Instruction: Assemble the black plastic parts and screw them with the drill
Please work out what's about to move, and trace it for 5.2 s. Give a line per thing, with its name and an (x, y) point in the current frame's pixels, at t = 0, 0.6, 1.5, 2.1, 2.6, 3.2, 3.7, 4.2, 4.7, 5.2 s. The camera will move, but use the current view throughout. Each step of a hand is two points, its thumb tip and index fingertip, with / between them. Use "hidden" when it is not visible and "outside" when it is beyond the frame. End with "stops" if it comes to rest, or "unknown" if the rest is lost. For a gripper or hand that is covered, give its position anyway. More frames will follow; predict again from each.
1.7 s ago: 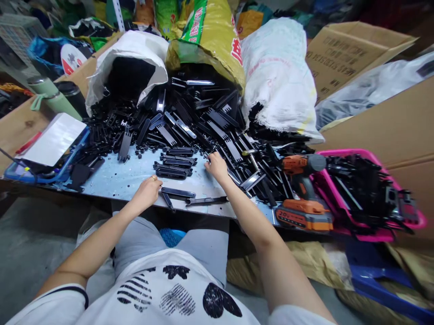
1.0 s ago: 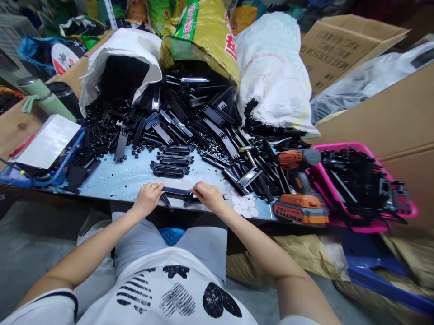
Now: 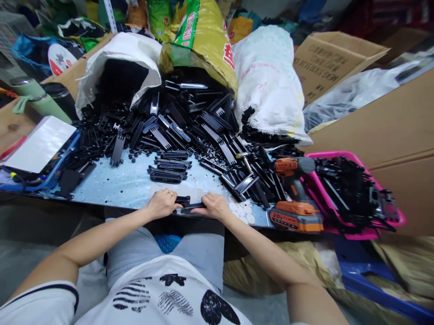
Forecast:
black hinged plastic assembly: (186, 204) (189, 234) (162, 188) stops
black plastic slotted body: hidden hidden (228, 142) (205, 194) (196, 199) (188, 196) (179, 203) (181, 208) (183, 198) (176, 202)
short black plastic link: hidden hidden hidden (172, 206) (177, 196) (180, 196) (167, 210) hidden hidden hidden
left hand: (180, 206)/(175, 197) (181, 246)/(189, 214) (81, 154)/(80, 154) (171, 206)/(171, 202) (174, 200)/(180, 191) (179, 198)/(183, 184) (166, 207)/(158, 193) (178, 207)/(180, 205) (180, 198)/(182, 197) (181, 201)/(180, 191)
right hand: (193, 211)/(204, 205) (183, 195)/(180, 182) (228, 144)/(235, 143) (208, 200)/(213, 187) (193, 193)/(190, 181) (187, 203)/(187, 184) (224, 168)/(224, 159) (264, 142)/(262, 142) (261, 142)/(258, 142) (247, 142)/(251, 136)

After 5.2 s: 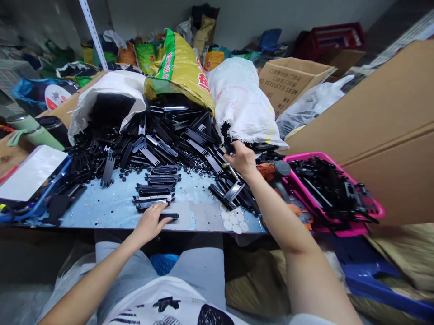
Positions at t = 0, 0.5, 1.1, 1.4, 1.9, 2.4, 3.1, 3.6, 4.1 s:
black plastic slotted body: (165, 217) (157, 220) (157, 219) (157, 219) (166, 217) (166, 217) (166, 217) (166, 217) (171, 218)
long black plastic lever: (231, 150) (181, 220) (179, 227) (179, 227) (185, 224) (192, 223) stops
left hand: (170, 215)/(169, 204) (172, 212)/(171, 201) (178, 232)/(173, 215) (176, 231)/(172, 217) (124, 182)/(125, 182) (133, 195)/(132, 193) (149, 215)/(148, 213) (150, 219)/(155, 214) (171, 227)/(176, 217)
right hand: (226, 153)/(229, 148) (184, 227)/(184, 219) (184, 229)/(187, 223) (183, 227)/(186, 222) (191, 227)/(193, 220) (200, 173)/(201, 172) (188, 200)/(186, 197) (184, 212)/(182, 212) (183, 215)/(182, 217)

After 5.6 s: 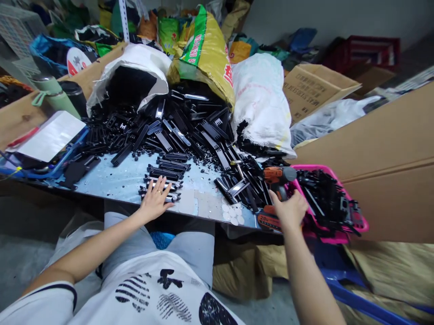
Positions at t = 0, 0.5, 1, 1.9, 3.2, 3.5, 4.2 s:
orange cordless drill: hidden (280, 197) (242, 158) (181, 141) (163, 166) (148, 171) (213, 145)
batch of black plastic assemblies: (167, 176) (164, 177) (162, 180) (161, 178) (155, 191) (154, 191) (161, 178)
left hand: (177, 199)/(174, 182) (181, 166)/(173, 157) (191, 173)/(182, 160) (190, 173)/(181, 160) (181, 200)/(173, 180) (181, 199)/(173, 180) (163, 202)/(162, 185)

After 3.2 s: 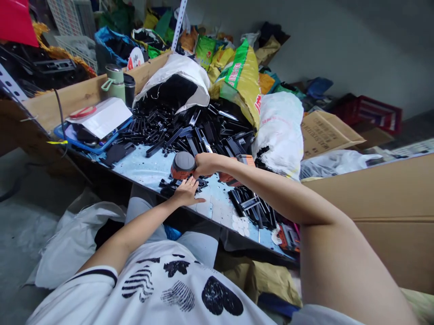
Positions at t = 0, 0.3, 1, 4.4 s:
orange cordless drill: (207, 167) (196, 168) (249, 158) (308, 224)
batch of black plastic assemblies: (181, 187) (179, 186) (190, 176) (198, 177)
left hand: (205, 200)/(198, 181) (206, 200)/(198, 181) (187, 198)/(189, 183) (180, 188)/(178, 181)
right hand: (196, 177)/(197, 174) (188, 181)/(187, 178) (230, 162)/(235, 162) (294, 205)/(301, 210)

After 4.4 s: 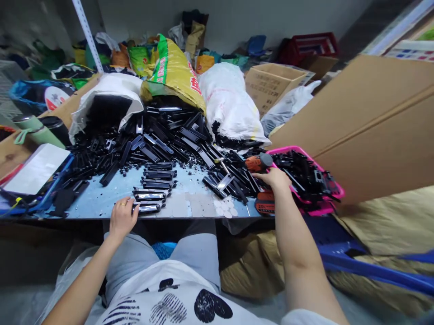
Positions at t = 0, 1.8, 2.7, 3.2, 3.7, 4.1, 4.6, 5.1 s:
batch of black plastic assemblies: (155, 186) (82, 298) hidden hidden hidden hidden hidden hidden
black plastic slotted body: hidden hidden hidden hidden hidden (146, 183) (163, 194) (170, 192)
short black plastic link: hidden hidden hidden hidden hidden hidden (106, 170) (156, 192)
left hand: (138, 206)/(136, 199) (81, 291)/(86, 300) unknown
right hand: (255, 169)/(264, 170) (84, 283)/(93, 276) (98, 251)/(100, 254) (87, 235)/(90, 237) (114, 176)/(114, 173) (145, 178)/(147, 179) (164, 198)/(162, 192) (166, 190)/(163, 181)

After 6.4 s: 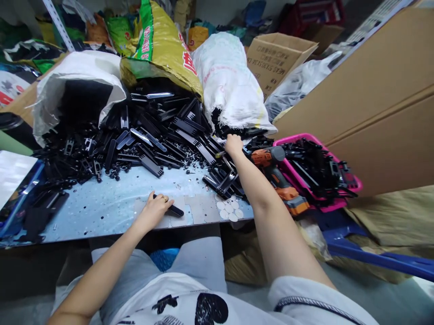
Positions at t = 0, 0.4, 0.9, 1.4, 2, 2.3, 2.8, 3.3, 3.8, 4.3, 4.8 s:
black plastic slotted body: (170, 209) (163, 205) (158, 210) (157, 210) (151, 214) (150, 214) (156, 208) stops
short black plastic link: (149, 210) (147, 217) (145, 225) (145, 225) (145, 225) (145, 225) (145, 225) (145, 225) (143, 223) (144, 224) (143, 219)
long black plastic lever: hidden hidden (169, 185) (181, 223) (177, 220) (171, 224) (168, 226) stops
left hand: (165, 206)/(174, 203) (155, 207)/(161, 202) (141, 189)/(146, 183) (171, 214)/(170, 199) (171, 220)/(167, 206) (174, 222)/(168, 210) (123, 171)/(126, 169) (131, 190)/(130, 190) (138, 205)/(136, 206) (133, 205)/(135, 203) (150, 220)/(147, 222)

